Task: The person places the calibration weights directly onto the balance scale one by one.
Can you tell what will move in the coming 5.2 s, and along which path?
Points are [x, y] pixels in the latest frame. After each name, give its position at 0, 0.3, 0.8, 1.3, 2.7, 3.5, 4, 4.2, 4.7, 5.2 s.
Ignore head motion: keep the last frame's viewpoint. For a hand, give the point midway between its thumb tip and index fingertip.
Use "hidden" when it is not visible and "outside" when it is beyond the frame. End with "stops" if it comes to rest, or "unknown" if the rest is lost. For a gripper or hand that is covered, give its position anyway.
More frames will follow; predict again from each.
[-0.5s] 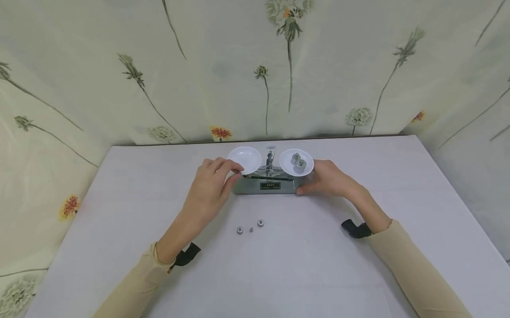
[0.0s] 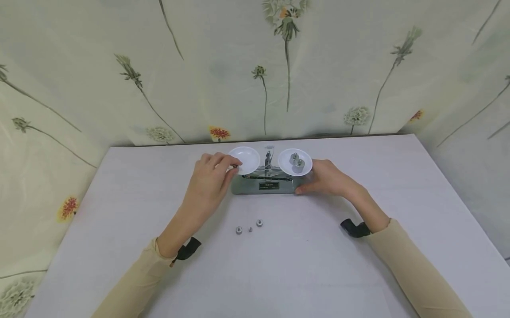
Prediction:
left hand: [249, 168] [249, 166] [252, 164] [252, 164] [257, 170] [272, 195] [277, 215] [278, 219] [278, 227] [273, 221]

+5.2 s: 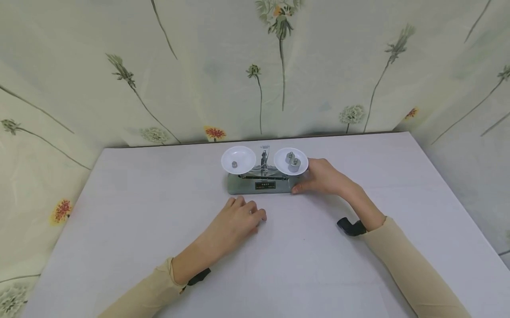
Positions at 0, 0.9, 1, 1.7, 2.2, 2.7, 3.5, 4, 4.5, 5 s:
medium steel calibration weight: hidden hidden hidden hidden [261, 201] [254, 190] [252, 185] [248, 180] [246, 176] [245, 173]
left hand: [270, 221] [268, 221] [268, 222] [271, 215] [270, 199] [265, 190] [264, 185] [260, 180] [260, 177] [257, 173]

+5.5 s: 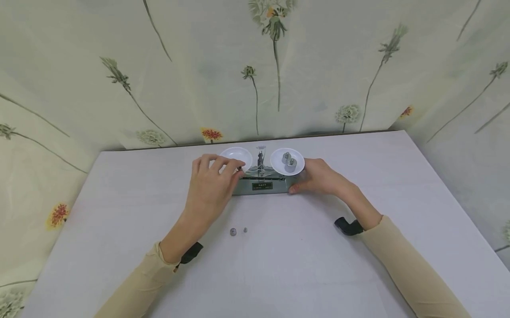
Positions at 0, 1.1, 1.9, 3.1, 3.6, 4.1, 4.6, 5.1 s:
left hand: [251, 169] [251, 165] [250, 166] [260, 187] [263, 206] [261, 230] stops

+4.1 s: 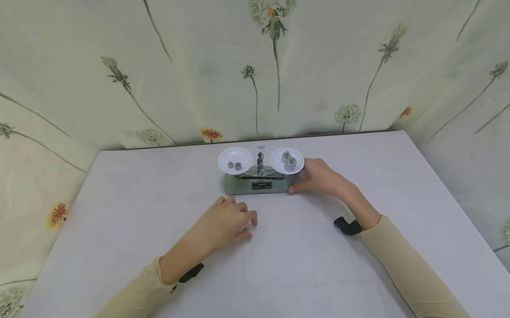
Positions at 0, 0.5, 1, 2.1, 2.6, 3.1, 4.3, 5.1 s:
left hand: [261, 229] [260, 230] [259, 229] [256, 227] [256, 226] [256, 218] [255, 205] [252, 192]

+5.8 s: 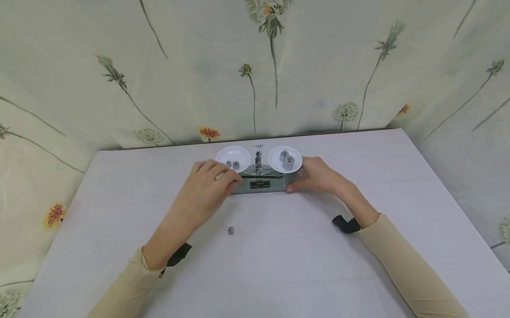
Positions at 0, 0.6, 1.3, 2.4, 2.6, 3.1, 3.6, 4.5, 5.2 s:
left hand: [248, 182] [241, 170] [234, 162] [238, 158] [238, 158] [237, 158] [235, 158] [244, 174] [251, 189]

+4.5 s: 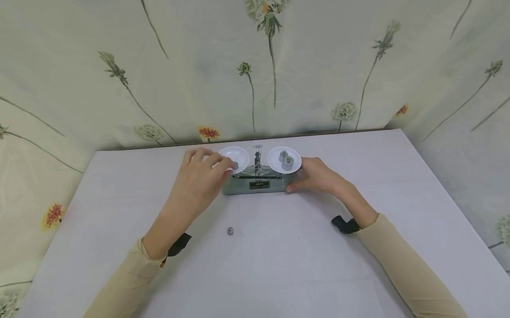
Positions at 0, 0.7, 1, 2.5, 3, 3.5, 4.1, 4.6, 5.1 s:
left hand: [242, 170] [248, 185] [248, 187] [252, 212] [248, 220] [243, 225] stops

